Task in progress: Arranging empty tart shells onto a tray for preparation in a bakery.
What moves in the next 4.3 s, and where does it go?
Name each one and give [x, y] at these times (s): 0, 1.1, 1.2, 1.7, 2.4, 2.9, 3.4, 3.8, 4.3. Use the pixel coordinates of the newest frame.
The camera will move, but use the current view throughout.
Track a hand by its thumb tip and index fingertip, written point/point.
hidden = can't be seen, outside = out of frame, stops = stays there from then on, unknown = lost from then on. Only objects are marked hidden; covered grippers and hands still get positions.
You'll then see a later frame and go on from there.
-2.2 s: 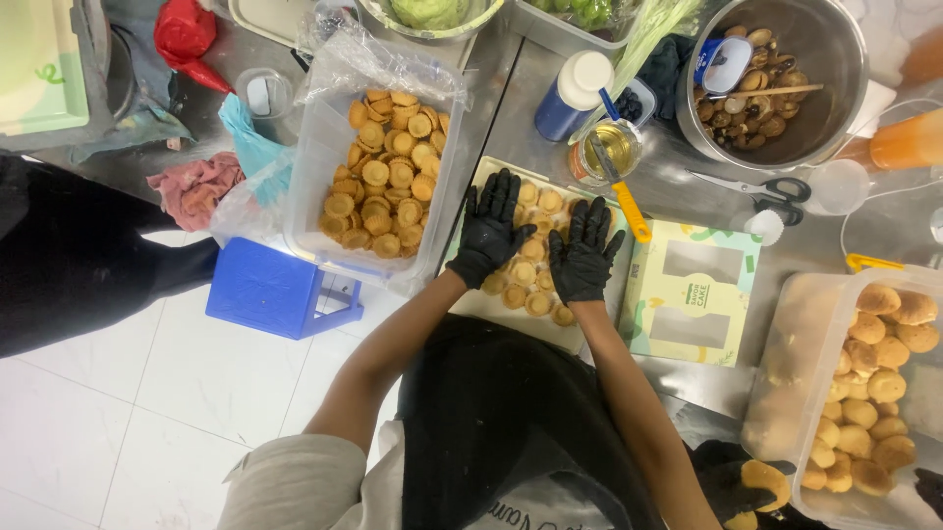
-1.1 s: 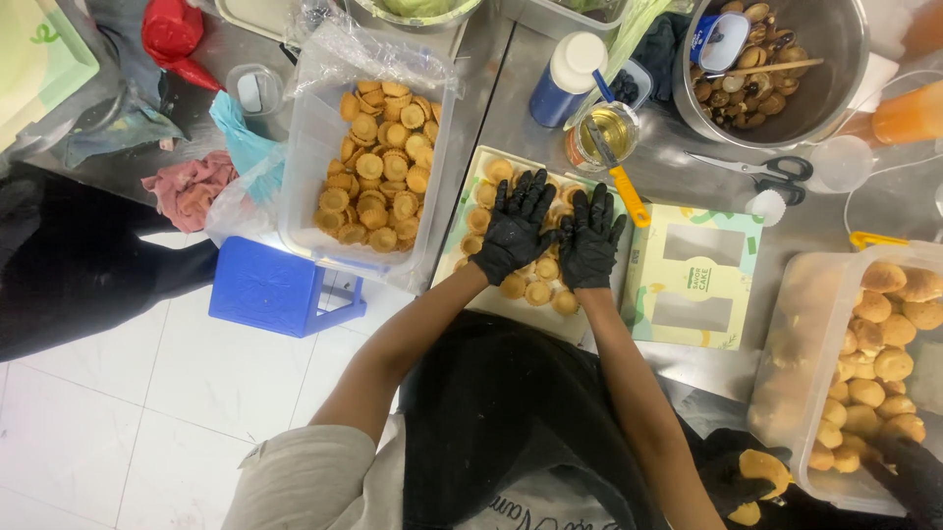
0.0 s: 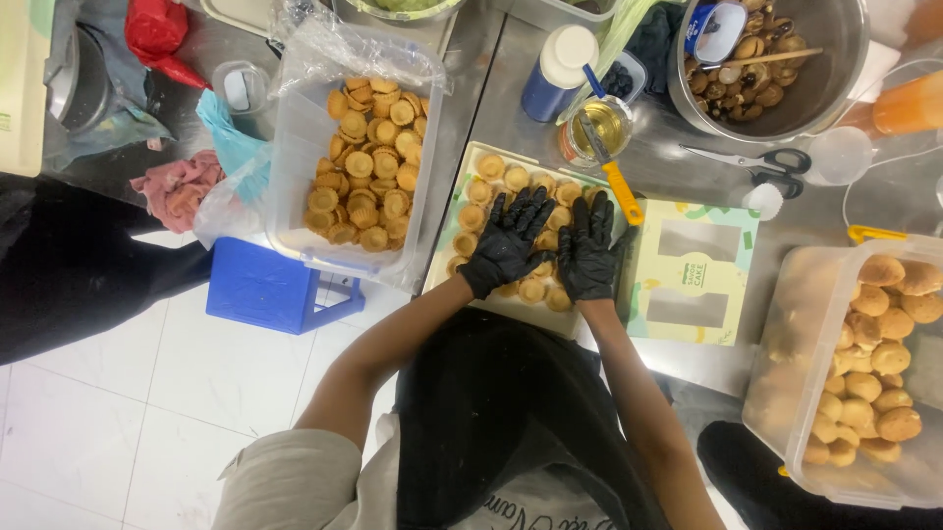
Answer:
cream and green tray of tart shells: [526, 238] [526, 238] [526, 238] [526, 238] [528, 237] [522, 246] [520, 257] [526, 234] [508, 277]
left hand: [551, 256]/[550, 200] [534, 271]/[529, 216] [528, 271]/[524, 218] [457, 281]/[438, 237] [450, 290]/[436, 285] [450, 303]/[436, 300] [447, 311]/[457, 287] [438, 318]/[454, 307] [481, 402]/[474, 360]
right hand: [564, 231]/[580, 199] [532, 254]/[552, 215] [529, 259]/[550, 219] [579, 306]/[598, 273] [575, 315]/[586, 295] [574, 325]/[583, 302] [585, 326]/[603, 298] [606, 333]/[617, 291] [479, 327]/[467, 309]

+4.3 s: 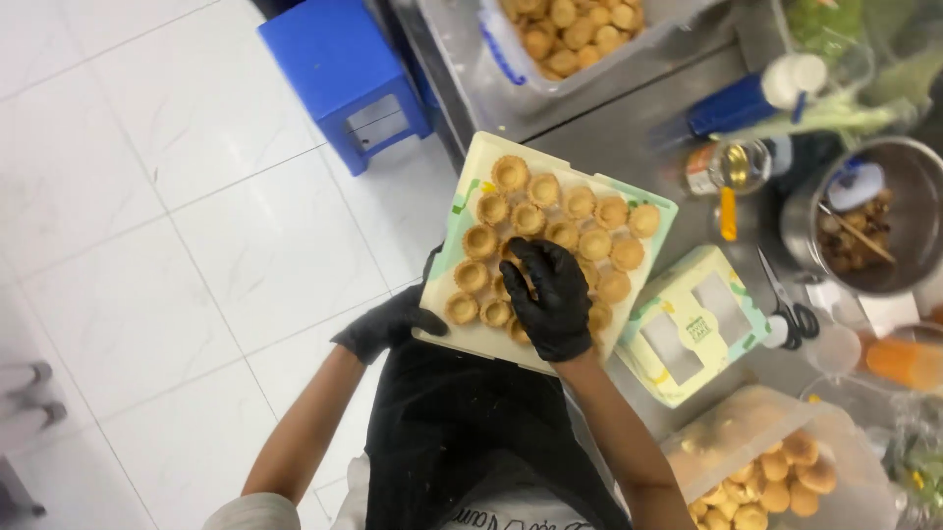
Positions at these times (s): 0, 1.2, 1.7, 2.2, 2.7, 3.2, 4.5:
cream and green tray of tart shells: [545, 253] [389, 326] [356, 337] [333, 353] [313, 348] [312, 342] [308, 329]
left hand: [441, 331]/[458, 294] [382, 467]/[373, 414] [370, 482]/[367, 426] [361, 492]/[352, 424] [351, 489]/[337, 424] [342, 488]/[320, 417] [356, 440]/[346, 408]
right hand: [506, 269]/[513, 245] [410, 424]/[391, 414] [370, 437]/[345, 414] [395, 413]/[367, 406] [366, 429]/[331, 411] [351, 408]/[301, 382] [277, 419]/[223, 410]

